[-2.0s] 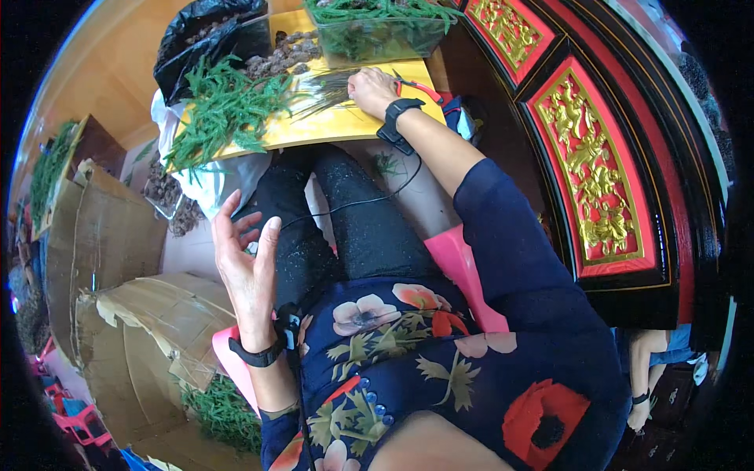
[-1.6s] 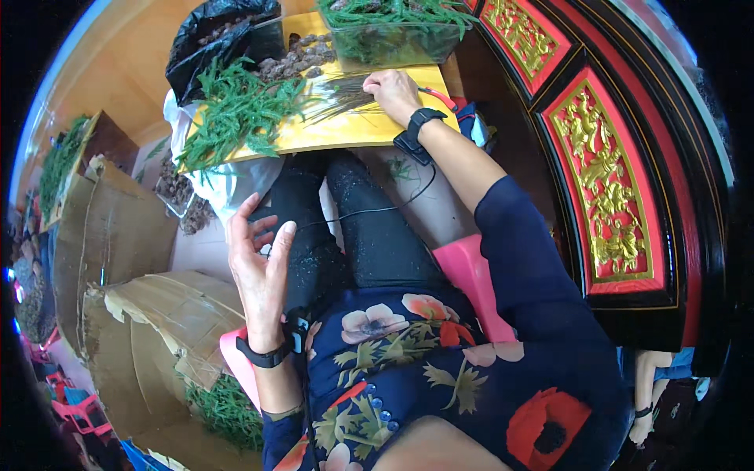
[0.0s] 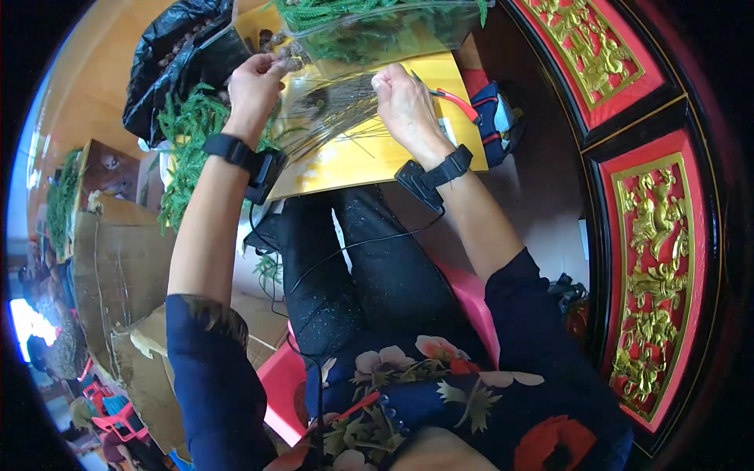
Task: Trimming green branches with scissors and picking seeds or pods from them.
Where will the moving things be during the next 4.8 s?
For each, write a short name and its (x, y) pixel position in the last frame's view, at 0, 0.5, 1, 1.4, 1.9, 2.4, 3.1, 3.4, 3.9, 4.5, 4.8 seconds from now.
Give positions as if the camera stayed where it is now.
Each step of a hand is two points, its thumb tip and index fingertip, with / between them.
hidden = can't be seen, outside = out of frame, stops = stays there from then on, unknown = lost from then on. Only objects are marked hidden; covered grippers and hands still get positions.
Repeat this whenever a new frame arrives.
small brown pine cone: (286, 58) (272, 153) (243, 321) (243, 353) (253, 347) (248, 343) (263, 353) (268, 359) (269, 362) (262, 365) (256, 372)
thin dark wire: hidden (303, 97) (257, 306) (274, 377) (271, 361) (269, 361) (275, 358) (277, 359) (255, 371) (256, 368) (267, 369)
left hand: (283, 67)/(281, 64) (261, 146)/(269, 130) (263, 336)/(228, 301) (264, 362)/(220, 339) (274, 358)/(236, 335) (272, 353)/(235, 332) (281, 362)/(246, 337) (253, 367)/(247, 340) (237, 371)/(239, 342) (240, 375)/(245, 345) (230, 378)/(235, 355)
right hand: (377, 85)/(383, 83) (344, 92)/(338, 88) (282, 310)/(275, 298) (298, 373)/(292, 374) (295, 356)/(288, 362) (293, 355)/(288, 360) (295, 351)/(286, 357) (294, 357)/(285, 364) (295, 366)/(293, 371) (285, 363)/(284, 364) (289, 368)/(283, 365)

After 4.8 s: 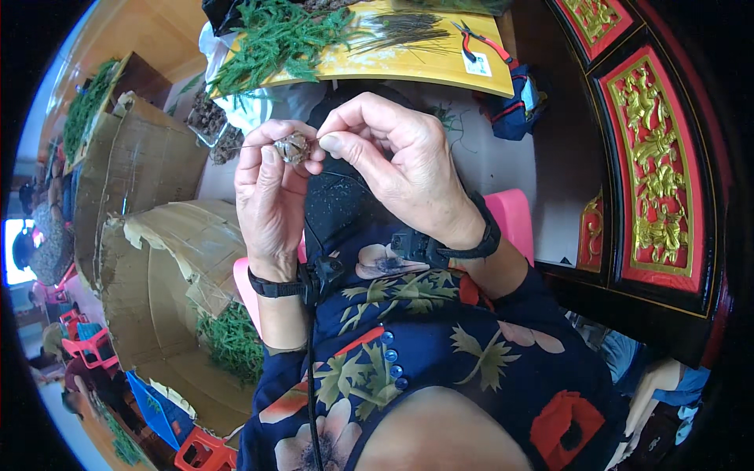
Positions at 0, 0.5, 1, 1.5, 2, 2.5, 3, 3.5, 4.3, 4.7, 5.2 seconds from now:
small brown pine cone: (292, 148) (305, 157) (301, 170) (304, 153) (311, 160) (324, 156) (337, 152) (326, 160) (318, 160) (311, 167) (323, 158)
thin dark wire: (309, 140) (297, 148) (300, 153) (303, 139) (320, 131) (331, 130) (339, 116) (332, 127) (322, 129) (318, 144) (327, 145)
left hand: (261, 148)/(280, 123) (278, 156)/(299, 133) (273, 158)/(296, 147) (283, 148)/(293, 129) (296, 153)/(296, 127) (324, 161)/(303, 122) (320, 139)/(345, 148) (319, 142)/(337, 155) (315, 145)/(323, 167) (307, 149)/(317, 165) (311, 152)/(331, 165)

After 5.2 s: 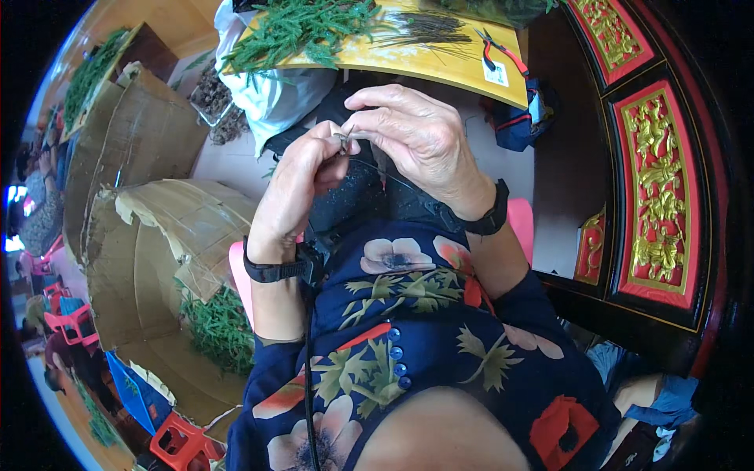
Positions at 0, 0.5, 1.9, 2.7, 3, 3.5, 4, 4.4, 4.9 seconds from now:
small brown pine cone: (343, 145) (340, 141) (347, 152) (345, 134) (347, 130) (389, 108) (387, 110) (388, 113) (381, 110)
thin dark wire: (350, 132) (344, 126) hidden (353, 125) (373, 109) (399, 89) (394, 86) (394, 89) (385, 83)
green conifer sprig: hidden hidden hidden hidden hidden hidden (352, 12) outside (307, 3)
left hand: (332, 137)/(350, 153) (329, 134)/(351, 152) (339, 140)/(359, 153) (349, 130)/(361, 139) (355, 126)/(360, 136) (368, 82)/(356, 76) (347, 16)/(353, 7) outside (291, 33)/(299, 16)
right hand: (369, 129)/(354, 122) (365, 135)/(354, 122) (371, 136)/(351, 123) (361, 118)/(352, 119) (362, 114)/(353, 118) (406, 98)/(396, 101) (402, 96)/(393, 101) (402, 99)/(393, 104) (393, 92)/(383, 97)

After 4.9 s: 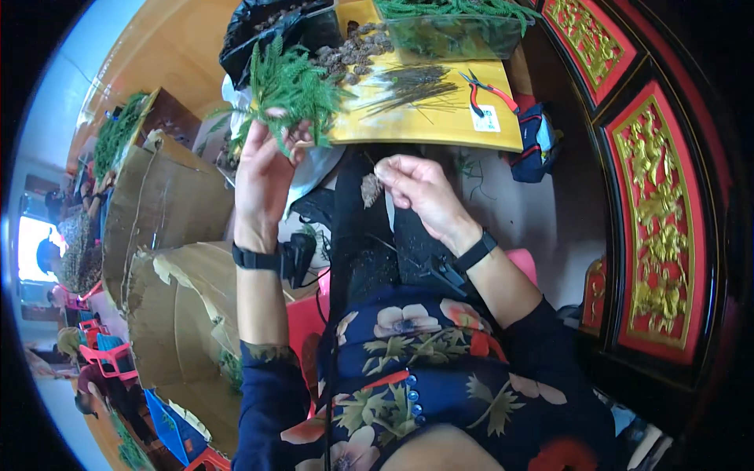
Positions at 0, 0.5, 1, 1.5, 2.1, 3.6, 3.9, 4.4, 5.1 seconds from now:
small brown pine cone: (371, 190) (354, 221) (354, 253) (377, 250) (345, 255) (355, 258) (355, 248) (369, 263) (379, 244)
thin dark wire: (371, 162) (356, 197) hidden hidden hidden hidden hidden hidden hidden
green conifer sprig: (283, 100) (302, 179) (306, 191) (293, 223) (297, 185) (313, 204) (329, 201) (343, 216) (348, 216)
left hand: (275, 134)/(280, 112) (280, 215)/(288, 185) (273, 213)/(292, 183) (244, 228)/(269, 199) (213, 238)/(285, 180) (291, 208)/(276, 189) (305, 211)/(280, 185) (303, 215)/(283, 182) (330, 222)/(326, 204)
right hand: (379, 170)/(372, 176) (361, 197)/(357, 195) (359, 233)/(362, 226) (378, 231)/(379, 224) (350, 239)/(350, 229) (355, 227)/(350, 229) (352, 228)/(353, 227) (361, 243)/(364, 238) (379, 226)/(381, 221)

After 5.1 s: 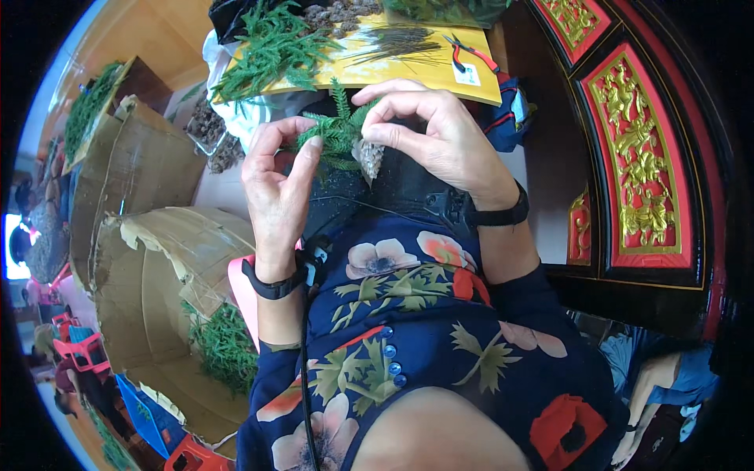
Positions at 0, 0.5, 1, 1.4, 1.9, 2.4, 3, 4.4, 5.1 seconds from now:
small brown pine cone: (369, 158) (365, 142) (356, 160) (357, 154) (350, 150) (331, 138) (340, 141) hidden (343, 153)
green conifer sprig: (337, 132) (336, 132) (336, 124) (344, 119) (339, 120) (314, 115) (318, 111) (332, 115) (354, 144)
left hand: (316, 141)/(314, 124) (308, 134)/(309, 121) (309, 129)/(308, 122) (324, 132)/(326, 127) (324, 130)/(328, 125) (291, 130)/(294, 122) (317, 137)/(310, 132) (351, 146)/(347, 128) (334, 140)/(336, 124)
right hand: (370, 137)/(372, 135) (374, 114)/(377, 107) (362, 136)/(368, 130) (364, 133)/(367, 126) (356, 132)/(361, 123) (332, 156)/(332, 126) (345, 144)/(335, 127) (364, 128)/(354, 123) (364, 126)/(362, 128)

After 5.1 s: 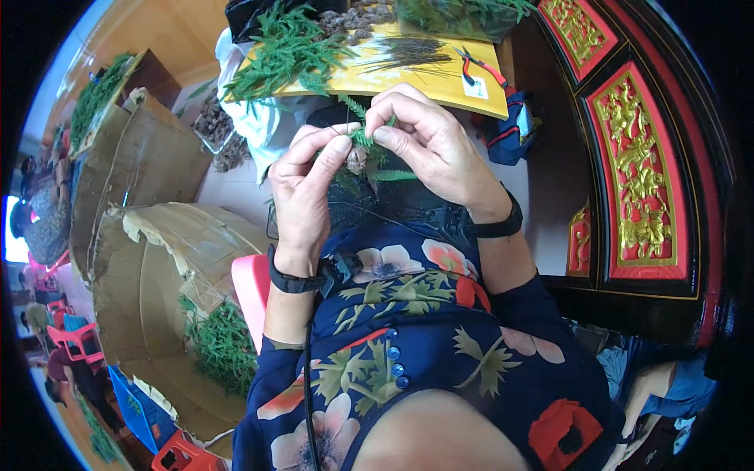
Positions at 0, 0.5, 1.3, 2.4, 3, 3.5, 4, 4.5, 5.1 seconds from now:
small brown pine cone: (357, 159) (362, 177) (349, 196) (353, 177) (343, 162) (332, 167) (321, 168) (318, 166) (327, 177)
thin dark wire: (350, 120) (357, 136) hidden (360, 140) (343, 132) (339, 132) (329, 134) hidden hidden
green conifer sprig: (368, 151) (374, 172) (363, 205) (365, 173) (356, 163) (346, 159) (337, 166) (331, 167) (341, 180)
red-handled pliers: (474, 65) (474, 65) (474, 65) (474, 65) (475, 63) (475, 66) (378, 110) (362, 129) (367, 133)
left hand: (349, 145)/(352, 130) (359, 157)/(363, 147) (353, 174)/(359, 176) (356, 154)/(361, 152) (338, 139)/(341, 135) (332, 141)/(336, 136) (321, 139)/(326, 135) (319, 140)/(324, 136) (329, 149)/(333, 146)
right hand: (379, 134)/(377, 136) (372, 136)/(364, 134) (371, 170)/(355, 163) (390, 130)/(381, 117) (464, 76)/(489, 69) (472, 75)/(491, 71) (382, 114)/(376, 100) (389, 133)/(372, 117) (393, 138)/(372, 121)

